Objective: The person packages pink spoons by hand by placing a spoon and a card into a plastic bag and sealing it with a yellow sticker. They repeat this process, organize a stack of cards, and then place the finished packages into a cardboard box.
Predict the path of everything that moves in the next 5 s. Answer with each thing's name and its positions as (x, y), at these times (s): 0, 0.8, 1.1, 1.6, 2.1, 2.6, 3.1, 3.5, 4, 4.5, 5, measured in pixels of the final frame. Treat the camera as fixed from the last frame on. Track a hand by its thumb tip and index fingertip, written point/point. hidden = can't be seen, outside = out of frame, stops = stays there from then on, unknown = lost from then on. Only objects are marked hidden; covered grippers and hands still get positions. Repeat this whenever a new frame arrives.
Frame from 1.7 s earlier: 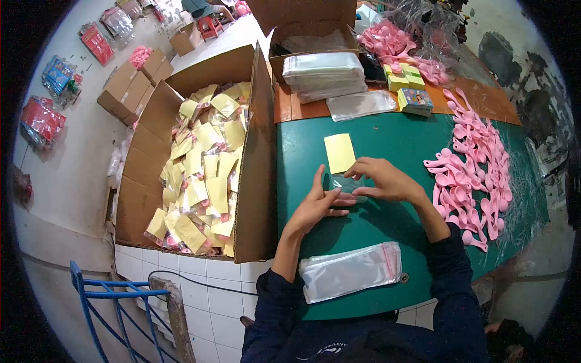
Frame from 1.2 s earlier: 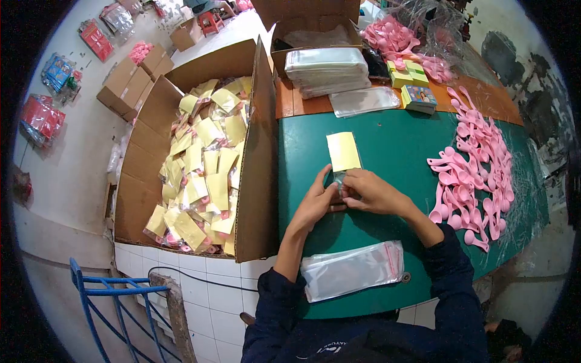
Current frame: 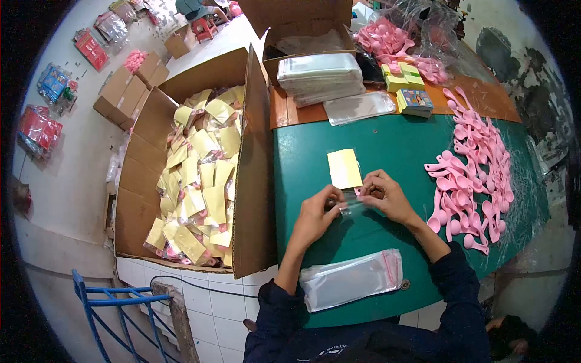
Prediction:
clear packet with yellow card and pink spoon: (345, 176) (345, 173) (339, 171) (330, 165) (330, 165) (330, 165) (330, 165) (330, 165) (330, 165) (318, 144) (315, 145)
pink plastic spoon: (439, 167) (439, 167) (439, 167) (437, 170) (396, 222) (393, 197) (384, 187) (376, 207) (349, 230) (325, 204) (339, 206)
clear plastic bag: hidden hidden (352, 280) (358, 278) (357, 271) (355, 243) (352, 231) (357, 233) (352, 225) (325, 203) (339, 204)
left hand: (344, 204)/(339, 197) (340, 193)/(332, 185) (332, 188)/(327, 175) (372, 263)/(370, 249) (370, 251)/(367, 243) (363, 222)/(359, 213) (357, 208)/(356, 194) (364, 202)/(368, 192) (352, 200)/(366, 200) (304, 178)/(323, 169) (330, 183)/(345, 178)
right hand: (361, 200)/(364, 194) (363, 184)/(362, 178) (397, 170)/(391, 159) (432, 161)/(432, 157) (401, 207)/(401, 197) (405, 178)/(408, 174) (399, 174)/(400, 164) (386, 190)/(387, 176) (379, 194)/(368, 187) (333, 176)/(333, 147) (427, 94)/(435, 97)

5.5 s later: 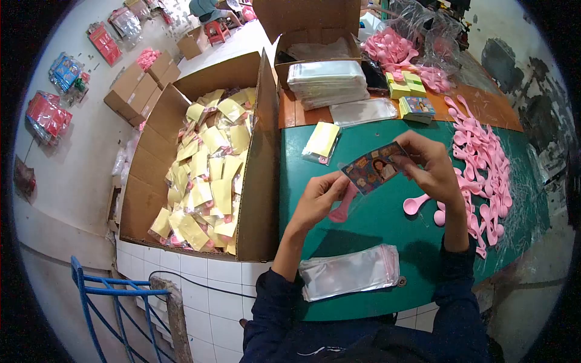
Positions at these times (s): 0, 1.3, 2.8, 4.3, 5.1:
pink plastic spoon: (345, 203) (357, 202) (353, 196) (349, 201) (355, 203)
clear plastic bag: (347, 201) (360, 192) (347, 184) stops
picture card with yellow back: (375, 167) (354, 188) (342, 172) (340, 177) (344, 181)
left hand: (344, 179)/(355, 182) (342, 196)/(337, 168) (340, 216)/(332, 190) (332, 208)/(334, 194) (340, 216)/(339, 210)
right hand: (397, 159)/(396, 148) (381, 188)/(387, 184) (354, 201)/(351, 186) (441, 163)/(445, 165) (360, 213)/(363, 207)

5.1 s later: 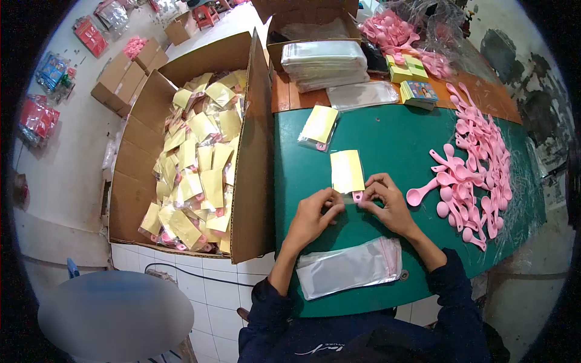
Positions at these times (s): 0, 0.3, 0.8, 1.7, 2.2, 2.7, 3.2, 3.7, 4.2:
pink plastic spoon: (358, 195) (357, 195) (358, 194) (338, 171) stops
clear plastic bag: (348, 179) (348, 176) (348, 174) (330, 151) stops
picture card with yellow back: (347, 172) (347, 170) (347, 169) (329, 146) stops
pink plastic spoon: (424, 191) (424, 191) (424, 191) (412, 179) (396, 225) (391, 197) (376, 209) (362, 192) (357, 197)
clear plastic bag: hidden hidden (350, 267) (357, 266) (354, 259) (357, 231) (367, 218) (360, 189) (359, 190)
picture card with yellow back: hidden hidden hidden hidden hidden hidden (424, 92) (419, 90) (408, 101)
left hand: (341, 208)/(340, 201) (341, 202)/(337, 201) (340, 198)/(334, 185) (372, 246)/(366, 236) (368, 235)/(366, 231) (358, 215)/(357, 208) (369, 188)/(374, 183) (351, 168)/(365, 164) (349, 167)/(362, 160)
right hand: (362, 205)/(366, 198) (363, 195)/(366, 194) (364, 191)/(363, 182) (431, 184)/(432, 176) (407, 205)/(403, 196) (415, 184)/(416, 173) (396, 189)/(395, 176) (423, 71)/(421, 73) (420, 93)/(420, 88)

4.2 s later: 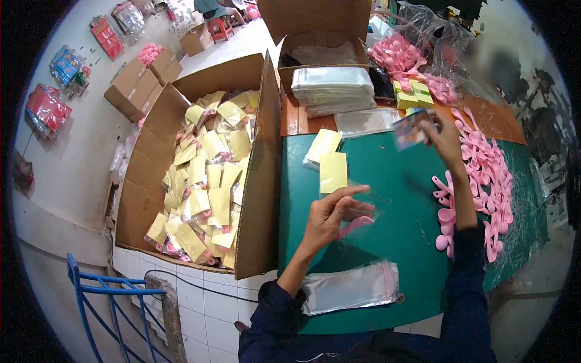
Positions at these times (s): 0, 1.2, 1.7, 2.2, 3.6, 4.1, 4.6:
pink plastic spoon: (356, 225) (362, 245) (373, 212) (380, 205) hidden (372, 213) (374, 212)
clear plastic bag: (359, 218) (366, 240) (375, 205) (378, 201) (365, 197) (364, 201) (366, 196)
picture card with yellow back: (411, 130) (380, 224) (376, 198) (377, 195) (365, 189) stops
left hand: (350, 196)/(364, 189) (369, 229)/(362, 192) (354, 208)/(352, 187) (349, 203)/(346, 189) (356, 226)/(351, 197) stops
right hand: (423, 122)/(424, 117) (388, 228)/(391, 221) (402, 199)/(406, 197) (397, 196)/(401, 193) (365, 239)/(367, 229) (374, 236)/(375, 227) (362, 243)/(363, 234)

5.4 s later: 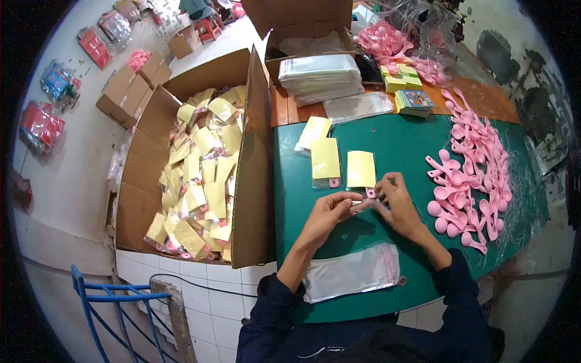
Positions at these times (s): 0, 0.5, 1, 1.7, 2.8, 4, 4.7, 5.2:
pink plastic spoon: (370, 192) (376, 201) (376, 202) (330, 184) stops
clear plastic bag: (361, 177) (364, 184) (364, 184) (315, 169) stops
picture card with yellow back: (360, 169) (363, 177) (364, 178) (313, 165) stops
pink plastic spoon: hidden hidden hidden (441, 176) (420, 178) (346, 213) (345, 220) (350, 224)
clear plastic bag: hidden hidden (353, 272) (353, 273) (365, 228) (350, 206) (348, 214) (351, 220)
picture card with yellow back: hidden hidden hidden hidden (412, 102) (410, 98) (378, 169) (384, 197)
left hand: (349, 203)/(358, 201) (362, 209)/(354, 205) (356, 201)/(351, 189) (372, 260)/(367, 242) (369, 223)/(367, 209) (332, 191)/(350, 195) (337, 184)/(351, 187) (347, 192)/(356, 193)
right hand: (373, 208)/(377, 190) (382, 201)/(383, 202) (382, 198)/(382, 189) (442, 179)/(439, 171) (433, 168)/(439, 156) (404, 98)/(399, 98) (401, 164)/(400, 154) (408, 182)/(410, 174)

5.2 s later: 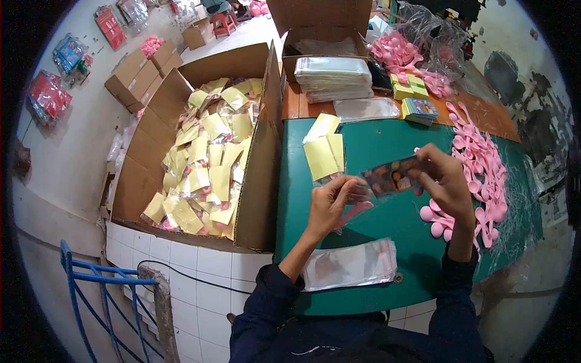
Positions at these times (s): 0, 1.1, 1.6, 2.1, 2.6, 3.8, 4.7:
pink plastic spoon: (354, 213) (354, 233) (349, 230) (376, 192) (374, 182) hidden (370, 197)
clear plastic bag: (355, 209) (369, 224) (358, 220) (376, 183) (371, 179) (361, 178) (364, 186)
picture card with yellow back: (393, 177) (383, 219) (367, 208) (375, 180) (363, 164) (360, 171) (362, 174)
left hand: (353, 181)/(362, 184) (372, 213)/(375, 184) (364, 205)/(358, 175) (356, 190)/(343, 160) (352, 187)/(342, 175) (349, 195)/(344, 179) (358, 201)/(362, 200)
right hand: (412, 173)/(415, 166) (394, 218)/(390, 204) (376, 206)/(379, 201) (393, 176)/(398, 177) (377, 184)/(379, 169) (359, 212)/(360, 205) (413, 201)/(416, 171)

